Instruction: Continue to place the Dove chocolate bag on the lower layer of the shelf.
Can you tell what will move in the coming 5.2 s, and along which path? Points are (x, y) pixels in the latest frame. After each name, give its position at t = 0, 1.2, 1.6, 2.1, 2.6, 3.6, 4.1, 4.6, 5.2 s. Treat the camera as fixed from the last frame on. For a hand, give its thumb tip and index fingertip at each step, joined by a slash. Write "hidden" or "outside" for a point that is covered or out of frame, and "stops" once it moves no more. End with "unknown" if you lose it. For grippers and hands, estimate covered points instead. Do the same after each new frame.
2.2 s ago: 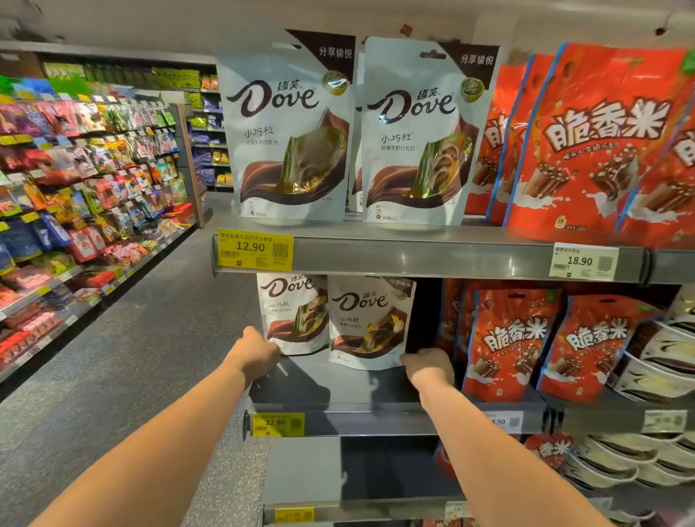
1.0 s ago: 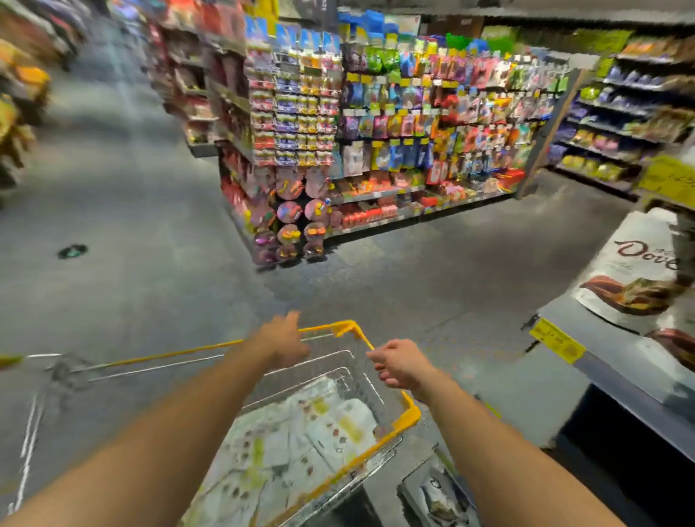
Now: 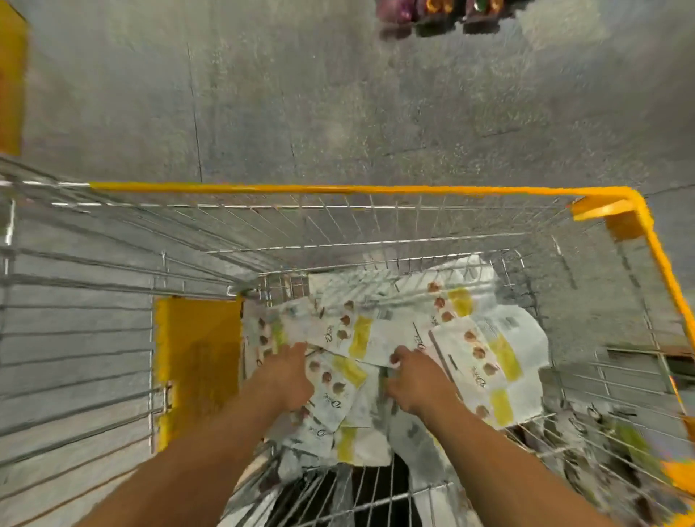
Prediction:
white Dove chocolate bag: (364, 335) (365, 340) (431, 396) hidden hidden hidden hidden hidden hidden
white Dove chocolate bag: (277, 335) (273, 339) (307, 374) hidden hidden hidden hidden hidden hidden
left hand: (303, 381)/(301, 344) (276, 352)/(286, 327) (299, 350)/(301, 336) unknown
right hand: (386, 379)/(392, 363) (369, 352)/(362, 350) (483, 426)/(458, 389) unknown

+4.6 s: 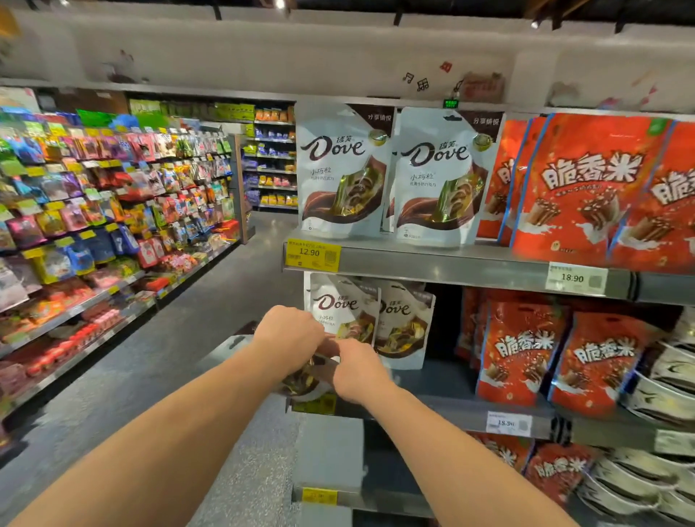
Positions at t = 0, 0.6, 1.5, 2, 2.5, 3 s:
white Dove chocolate bag: (285, 372) outside (390, 462) (391, 436) (382, 417) (384, 402)
left hand: (302, 333)/(302, 338) (345, 470)/(336, 460) (354, 449)/(321, 430) (354, 461)/(335, 439) (354, 464)/(344, 454) (354, 463)/(345, 452)
right hand: (327, 367)/(315, 347) (369, 485)/(364, 488) (412, 448)/(411, 448) (407, 425)/(410, 426) (397, 397)/(399, 404) (396, 390)/(396, 390)

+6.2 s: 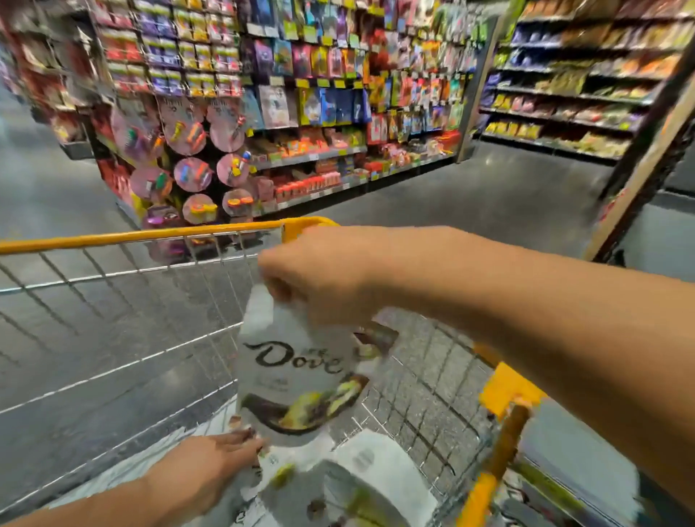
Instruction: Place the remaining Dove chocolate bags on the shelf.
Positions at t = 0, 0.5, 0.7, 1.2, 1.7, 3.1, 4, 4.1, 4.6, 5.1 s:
white Dove chocolate bag: (304, 367) hidden hidden hidden outside outside hidden hidden hidden hidden
right hand: (307, 297)/(295, 302) outside outside outside outside outside (601, 253)/(589, 242) (573, 257)/(557, 252) (355, 326)/(347, 342) (349, 366)/(336, 371)

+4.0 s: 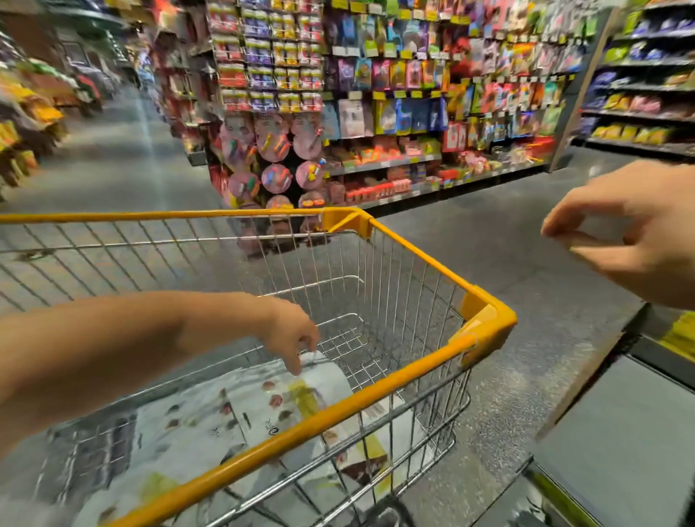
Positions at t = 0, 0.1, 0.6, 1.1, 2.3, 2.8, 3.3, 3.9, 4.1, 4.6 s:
white Dove chocolate bag: (285, 400) (285, 400) (285, 400) (289, 404) (427, 173) outside outside outside outside outside
left hand: (295, 372)/(305, 351) (292, 406)/(316, 367) (256, 443)/(329, 391) (245, 445)/(326, 395) (411, 112)/(435, 120) outside outside outside outside outside
right hand: (562, 251)/(546, 240) (526, 251)/(509, 245) (344, 293)/(337, 305) (339, 325)/(332, 330) (484, 166)/(520, 116) outside outside outside outside outside

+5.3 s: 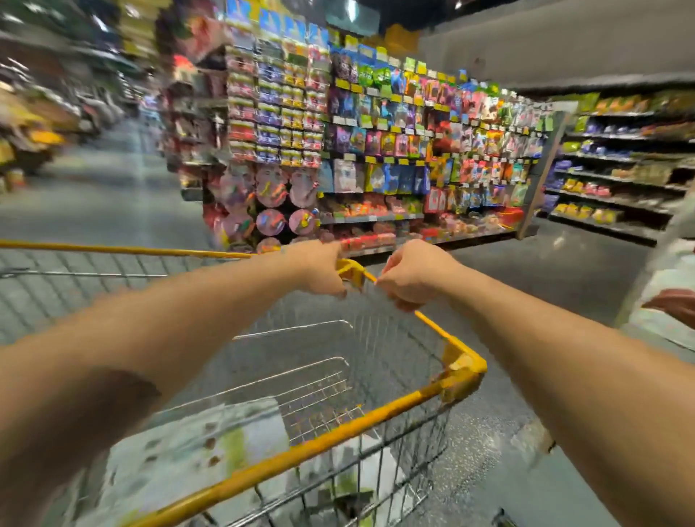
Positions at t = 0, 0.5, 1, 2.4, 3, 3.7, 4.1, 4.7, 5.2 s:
white Dove chocolate bag: hidden (322, 485) (322, 485) (290, 403) (332, 338) (577, 207) outside outside outside
white Dove chocolate bag: hidden hidden hidden (307, 424) (362, 359) (586, 281) outside outside outside
left hand: (347, 295)/(336, 259) (282, 360)/(285, 332) (267, 491)/(260, 473) (305, 371)/(303, 361) (325, 300)/(345, 300) (575, 157)/(585, 142) outside outside outside/(687, 231)
right hand: (376, 284)/(385, 293) (284, 342)/(295, 342) (280, 414)/(295, 407) (306, 389)/(304, 365) (362, 335)/(369, 336) (628, 206)/(649, 219) outside outside outside

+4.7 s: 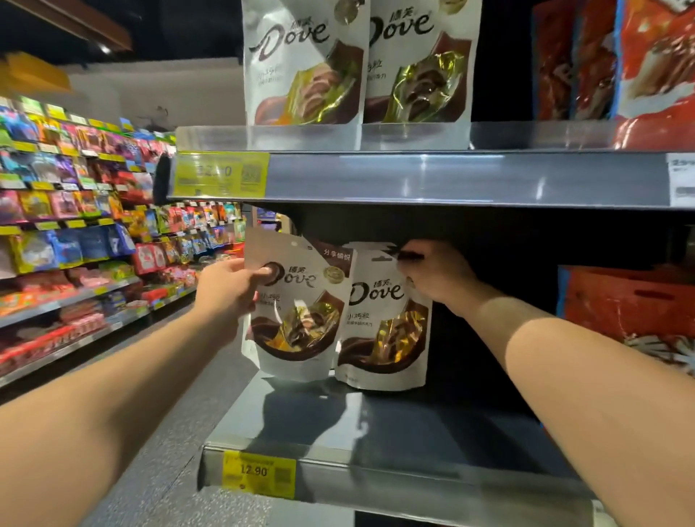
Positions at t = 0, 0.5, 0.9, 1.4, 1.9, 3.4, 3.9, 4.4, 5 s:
white Dove chocolate bag: (298, 306) (293, 314) (294, 321) (296, 320) (290, 324) hidden hidden hidden hidden
white Dove chocolate bag: (384, 318) (391, 318) (383, 319) (386, 320) (383, 333) hidden hidden hidden hidden
left hand: (272, 270)/(271, 265) (272, 277)/(267, 276) (274, 291)/(272, 286) (267, 284)/(254, 284) (211, 296)/(202, 290) outside unknown
right hand: (395, 259)/(394, 251) (411, 259)/(409, 250) (404, 260)/(402, 253) (402, 260)/(399, 250) (321, 266)/(318, 254) outside unknown

